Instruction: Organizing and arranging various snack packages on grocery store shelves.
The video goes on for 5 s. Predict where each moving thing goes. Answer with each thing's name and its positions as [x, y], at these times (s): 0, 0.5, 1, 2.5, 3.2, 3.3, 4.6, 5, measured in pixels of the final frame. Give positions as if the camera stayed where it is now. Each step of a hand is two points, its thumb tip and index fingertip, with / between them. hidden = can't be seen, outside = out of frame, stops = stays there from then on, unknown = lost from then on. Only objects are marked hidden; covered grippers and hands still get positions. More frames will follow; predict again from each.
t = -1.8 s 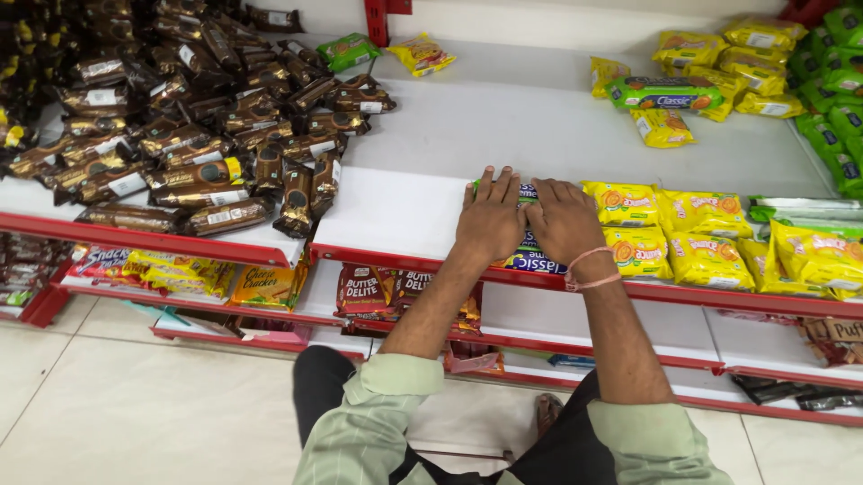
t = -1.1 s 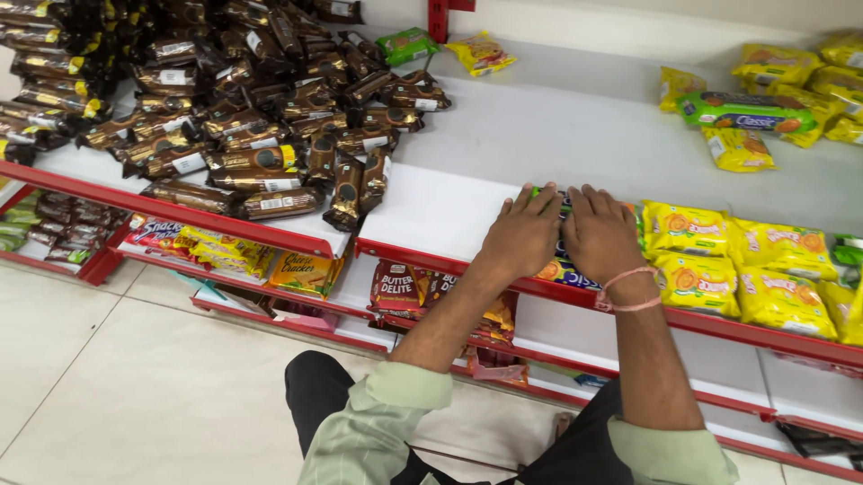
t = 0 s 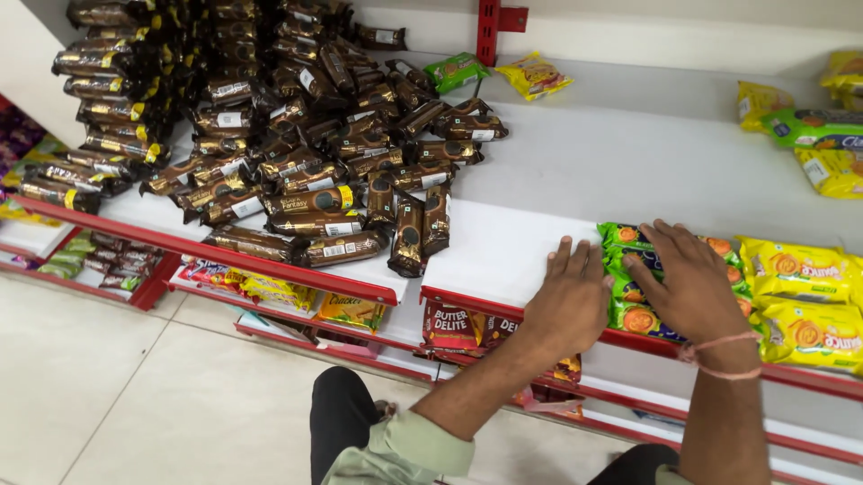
dark brown biscuit packet: [436, 218] [436, 218] [440, 210] [492, 245] [492, 237] stops
left hand: [609, 285]/[591, 249] [530, 258]/[528, 216] [448, 225]/[435, 194] [468, 258]/[484, 212] [472, 270]/[478, 209] [471, 269]/[478, 210] [474, 267]/[476, 211] [472, 259]/[481, 216]
right hand: [631, 264]/[647, 229] [545, 272]/[539, 226] [469, 257]/[469, 234] [488, 255]/[493, 207] [487, 263]/[493, 208] [488, 264]/[494, 210] [497, 268]/[495, 214] [491, 262]/[493, 217]

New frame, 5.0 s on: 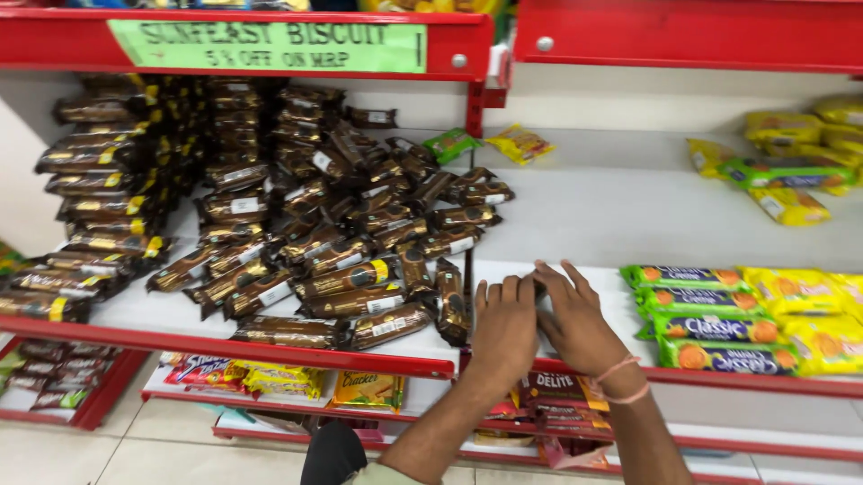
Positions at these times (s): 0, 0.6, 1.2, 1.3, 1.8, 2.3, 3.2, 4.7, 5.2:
dark brown biscuit packet: [541, 296] [607, 317] [607, 320] [608, 319] [609, 324] [608, 326] [606, 331] [609, 334] [596, 342]
left hand: [524, 319]/[526, 277] [589, 350]/[596, 302] [593, 335]/[596, 305] [594, 334]/[599, 305] [589, 347]/[602, 307] [587, 347]/[599, 306] [595, 350]/[595, 311] [579, 356]/[591, 308] [452, 321]/[456, 280]
right hand: [540, 319]/[536, 276] [607, 333]/[609, 302] [612, 335]/[617, 306] [613, 334]/[619, 306] [614, 334]/[619, 304] [612, 340]/[618, 306] [615, 349]/[615, 320] [614, 355]/[610, 312] [468, 323]/[468, 290]

